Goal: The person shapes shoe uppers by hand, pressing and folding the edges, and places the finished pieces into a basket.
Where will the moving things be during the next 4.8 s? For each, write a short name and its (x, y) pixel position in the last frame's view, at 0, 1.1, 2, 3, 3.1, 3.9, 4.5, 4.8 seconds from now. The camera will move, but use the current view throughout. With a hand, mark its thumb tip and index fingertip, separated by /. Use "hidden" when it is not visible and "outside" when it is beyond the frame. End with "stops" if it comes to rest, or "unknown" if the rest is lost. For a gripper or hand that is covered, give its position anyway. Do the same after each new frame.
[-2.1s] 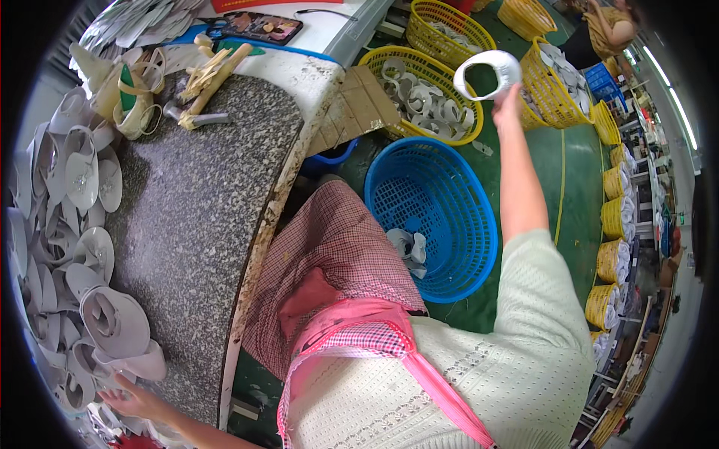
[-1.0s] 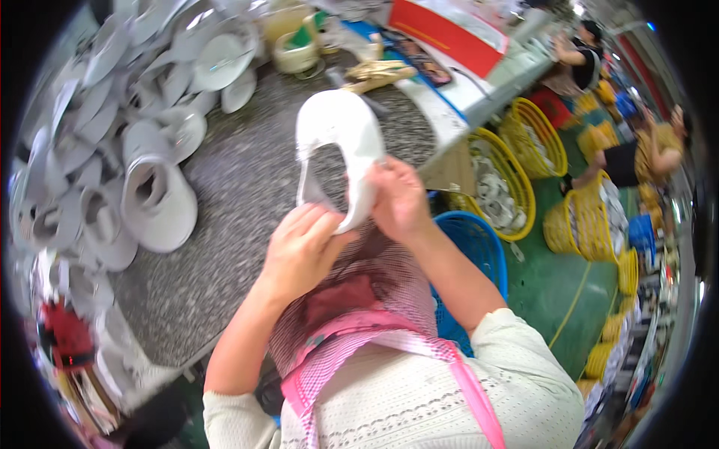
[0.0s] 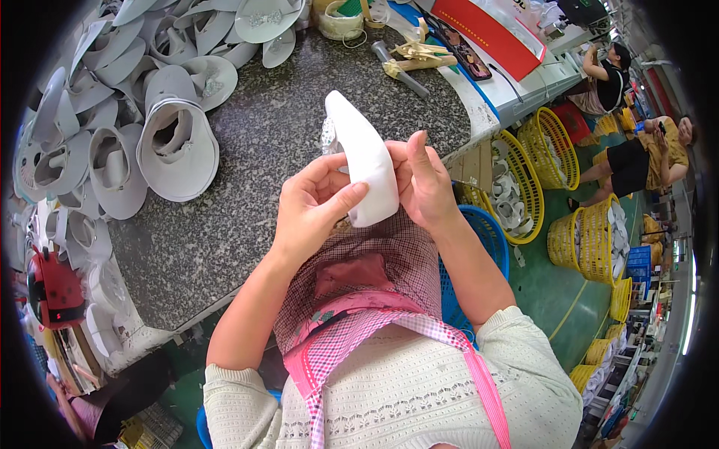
white shoe upper with rhinestone ornament: (362, 159) (321, 158) (298, 160) stops
left hand: (363, 186)/(357, 159) (339, 199)/(345, 189) (333, 188)/(333, 180) (321, 178)/(321, 178) (320, 177)/(320, 176) (338, 183)/(341, 175) (338, 181)/(337, 177) (333, 178)/(335, 173)
right hand: (423, 129)/(364, 156) (371, 195)/(366, 188) (351, 194)/(355, 187) (348, 193)/(352, 189) (348, 195)/(353, 190) (356, 194)/(356, 187) (359, 191)/(364, 187) (355, 190)/(356, 182)

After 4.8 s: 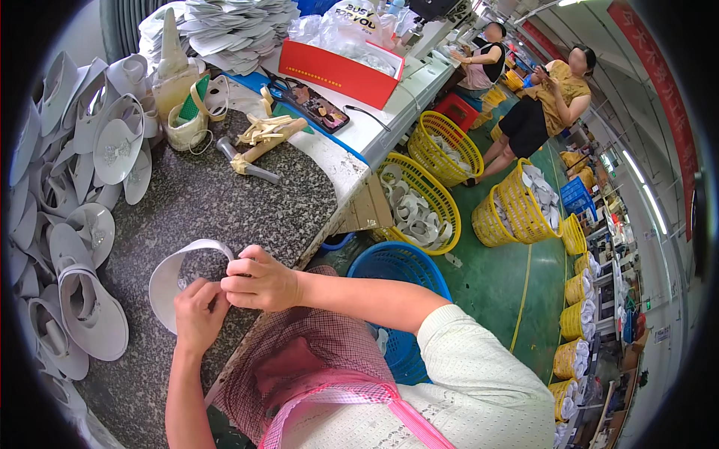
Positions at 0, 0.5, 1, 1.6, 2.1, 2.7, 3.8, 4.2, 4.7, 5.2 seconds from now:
white shoe upper with rhinestone ornament: (189, 282) (196, 272) (196, 278) (198, 278) (197, 280) (211, 283) (198, 284) (203, 303) (221, 313) (222, 314)
left hand: (222, 297)/(221, 293) (224, 298)/(218, 287) (203, 290)/(203, 288) (204, 290)/(203, 288) (229, 312)/(228, 299) (226, 315)/(225, 307) (195, 342)/(196, 320) (170, 306)/(151, 273) (174, 252)/(166, 282) (178, 255)/(176, 282)
right hand: (242, 305)/(239, 298) (247, 292)/(240, 287) (246, 303)/(242, 301) (242, 305)/(232, 301) (252, 300)/(242, 297) (256, 304)/(238, 287) (245, 289)/(240, 287) (242, 292)/(238, 294) (241, 316)/(237, 317) (240, 286)/(237, 302)

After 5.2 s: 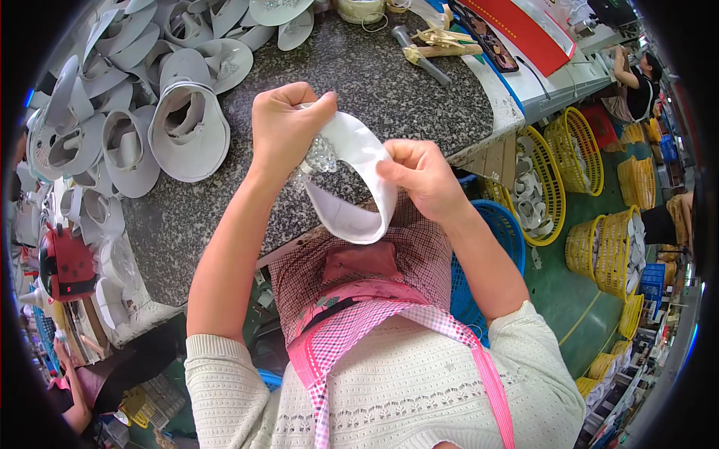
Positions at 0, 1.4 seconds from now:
white shoe upper with rhinestone ornament: (349, 171) (378, 119)
left hand: (331, 96)/(314, 120) (349, 96)/(352, 91)
right hand: (387, 149)/(370, 166) (449, 145)/(413, 124)

